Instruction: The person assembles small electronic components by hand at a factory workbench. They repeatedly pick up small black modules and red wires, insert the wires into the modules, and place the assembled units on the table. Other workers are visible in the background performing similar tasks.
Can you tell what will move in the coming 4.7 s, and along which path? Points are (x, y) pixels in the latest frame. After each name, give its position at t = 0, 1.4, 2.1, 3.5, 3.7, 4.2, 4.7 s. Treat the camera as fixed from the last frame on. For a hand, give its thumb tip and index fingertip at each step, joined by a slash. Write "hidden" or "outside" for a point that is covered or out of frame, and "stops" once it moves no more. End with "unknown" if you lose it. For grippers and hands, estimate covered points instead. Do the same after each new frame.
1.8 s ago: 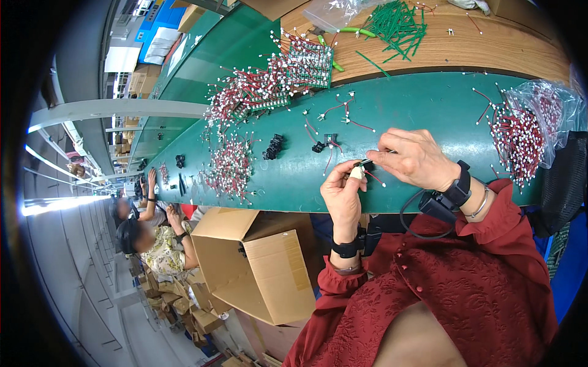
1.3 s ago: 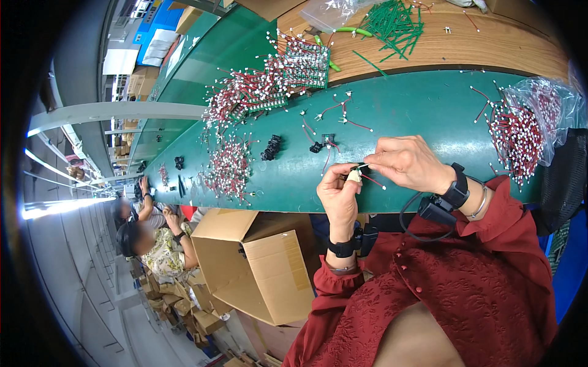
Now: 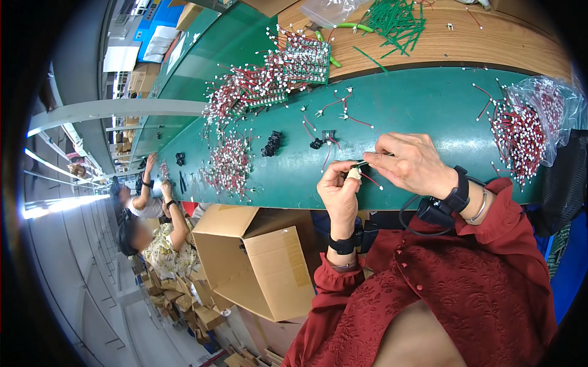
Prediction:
metal tweezers: (369, 161) (370, 159) (374, 161) (386, 148) (388, 135) (373, 124) (396, 130)
black module with red wire: (356, 168) (357, 162) (362, 165) (359, 163) (358, 153) (336, 137) (336, 137)
left hand: (356, 175)/(354, 165) (357, 171)/(349, 152) (361, 175)/(356, 156) (356, 171)/(349, 151) (354, 163)/(344, 142) (350, 168)/(349, 153) (357, 147)/(364, 136)
right hand: (378, 165)/(370, 158) (379, 163)/(374, 155) (384, 163)/(384, 159) (391, 152)/(385, 143) (391, 143)/(388, 135) (378, 130)/(378, 119) (389, 141)/(394, 144)

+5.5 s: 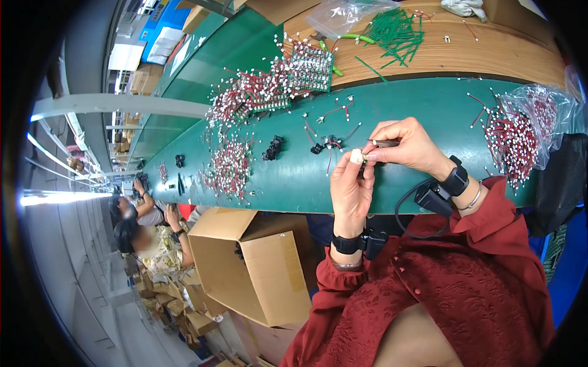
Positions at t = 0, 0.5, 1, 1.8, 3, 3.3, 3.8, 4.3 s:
metal tweezers: (386, 143) (389, 132) (386, 139) (381, 146) (379, 162) (380, 165) (379, 165) (387, 142)
small black module housing: (364, 167) (363, 165) (368, 163) (369, 165) (367, 186) (369, 191) (364, 186) (363, 163)
red wire with tiny circuit board: (369, 150) (372, 137) (372, 146) (367, 151) (367, 173) (369, 177) (366, 175) (368, 145)
left hand: (353, 153)/(362, 149) (366, 169)/(357, 139) (371, 171)/(355, 145) (371, 172)/(349, 144) (367, 192)/(352, 145) (366, 198)/(356, 148) (357, 191)/(356, 148) (348, 164)/(359, 147)
right hand: (372, 156)/(367, 150) (376, 139)/(375, 141) (372, 149)/(370, 150) (367, 155)/(367, 159) (369, 178)/(367, 173) (370, 182)/(369, 177) (370, 178)/(368, 171) (369, 151)/(370, 150)

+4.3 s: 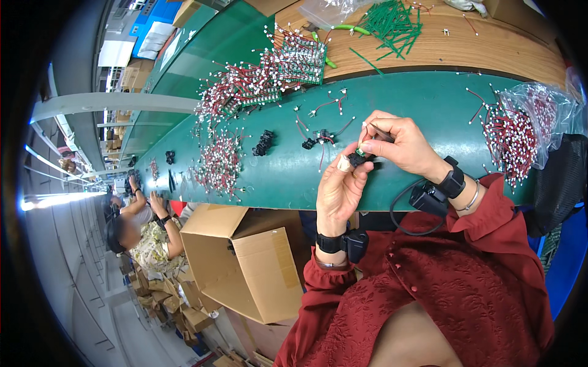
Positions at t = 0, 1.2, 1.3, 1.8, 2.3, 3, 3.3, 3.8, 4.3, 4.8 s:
metal tweezers: (382, 137) (382, 152) (383, 154) (387, 159) (383, 149) (357, 148) (356, 152) (356, 158) (356, 161) (355, 168)
small black module housing: (356, 159) (354, 168) (356, 164) (357, 168) (355, 155) (344, 159) (346, 161) (347, 167) (348, 168) (347, 174)
red wire with tiny circuit board: (362, 140) (364, 158) (365, 158) (365, 163) (360, 155) (341, 176) (343, 179) (337, 179) (352, 185) (347, 192)
left hand: (342, 160)/(353, 142) (342, 168)/(351, 151) (347, 166)/(350, 151) (349, 170)/(353, 154) (343, 155)/(349, 143) (337, 162)/(340, 150) (341, 163)/(342, 153) (339, 169)/(341, 159) (344, 171)/(343, 161) (342, 177)/(341, 170)
right hand: (363, 146)/(364, 145) (367, 162)/(366, 156) (369, 159)/(368, 155) (370, 166)/(372, 162) (366, 156)/(366, 150) (368, 152)/(364, 142) (369, 156)/(363, 147) (369, 160)/(363, 152) (370, 161)/(365, 154) (367, 167)/(364, 162)

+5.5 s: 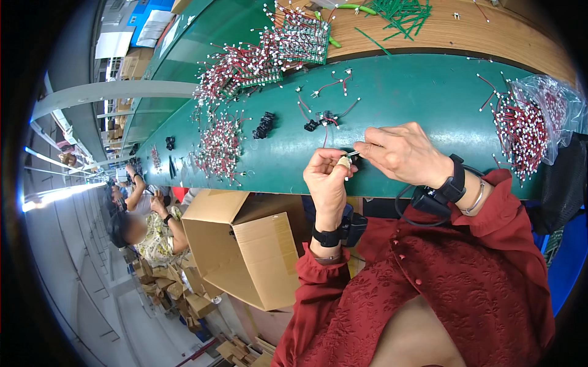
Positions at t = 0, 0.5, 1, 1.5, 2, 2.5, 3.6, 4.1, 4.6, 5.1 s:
metal tweezers: (356, 153) (357, 148) (355, 149) (358, 151) (364, 152) (372, 157) (367, 171) (357, 166) (363, 158) (362, 159)
small black module housing: (348, 159) (327, 156) (344, 151) (346, 154) (352, 156) (361, 162) (356, 176) (347, 171) (352, 162) (352, 158)
red wire with tiny circuit board: (348, 171) (338, 158) (327, 145) (343, 140) (359, 146) (373, 152) (364, 157) (345, 156) (358, 170) (351, 178)
left hand: (345, 159)/(341, 154) (320, 155)/(320, 148) (344, 161)/(340, 139) (348, 163)/(339, 142) (353, 164)/(345, 144) (361, 168)/(355, 150) (359, 180)/(355, 167) (350, 179)/(342, 160) (355, 174)/(345, 150) (348, 165)/(346, 148)
right hand: (366, 154)/(366, 149) (370, 149)/(365, 141) (369, 153)/(360, 143) (369, 154)/(363, 144) (373, 155)/(373, 148) (383, 158)/(392, 157) (376, 171)/(382, 173) (369, 170)/(364, 161) (370, 161)/(364, 153) (372, 160)/(365, 150)

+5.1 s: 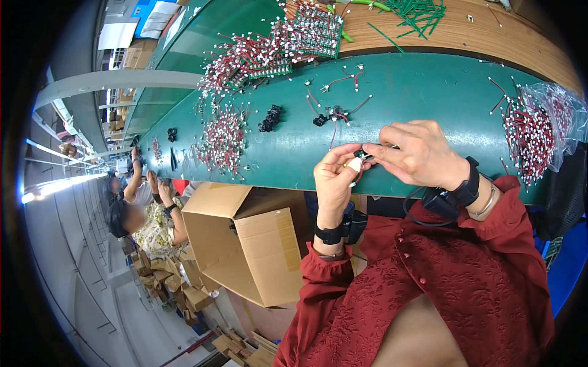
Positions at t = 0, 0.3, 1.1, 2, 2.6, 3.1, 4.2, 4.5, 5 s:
red wire with tiny circuit board: (359, 175) (362, 177) (362, 178) (356, 181) (352, 171) (348, 162) (342, 143) stops
left hand: (357, 162)/(355, 144) (358, 159)/(359, 146) (360, 160)/(359, 150) (357, 161)/(356, 156) (354, 155)/(353, 152) (347, 152)/(350, 134) (352, 159)/(349, 140) (351, 162)/(349, 144) (348, 162)/(348, 145)

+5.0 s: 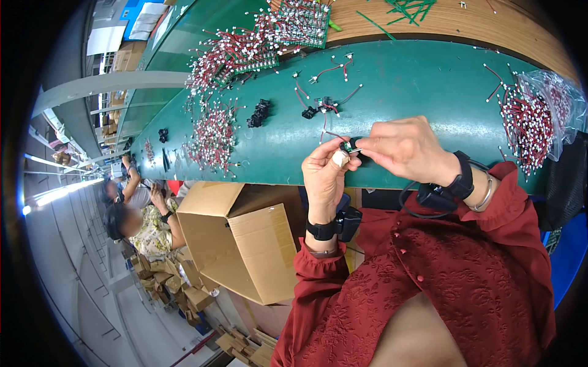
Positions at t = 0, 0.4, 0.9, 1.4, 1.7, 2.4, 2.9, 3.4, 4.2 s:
metal tweezers: (356, 150) (355, 148) (363, 141) (366, 148) (367, 148) (369, 154) (373, 125) (370, 119) (363, 117)
small black module housing: (347, 147) (347, 144) (346, 144) (355, 151) (355, 150) (359, 156) (298, 142) hidden hidden
red wire with tiny circuit board: (335, 135) (333, 127) (351, 134) (368, 142) (369, 143) (369, 149) hidden hidden hidden
left hand: (340, 155)/(339, 137) (338, 148)/(340, 133) (343, 152)/(341, 133) (351, 154)/(352, 137) (350, 158)/(348, 136) (358, 163)/(354, 143) (301, 147)/(293, 125) (335, 109)/(322, 95) (345, 107)/(339, 100)
right hand: (370, 153)/(361, 144) (378, 159)/(372, 150) (375, 144)/(372, 134) (378, 151)/(378, 146) (377, 152)/(376, 145) (378, 157)/(383, 157) (381, 130)/(375, 123) (378, 122)/(377, 117) (372, 121)/(370, 115)

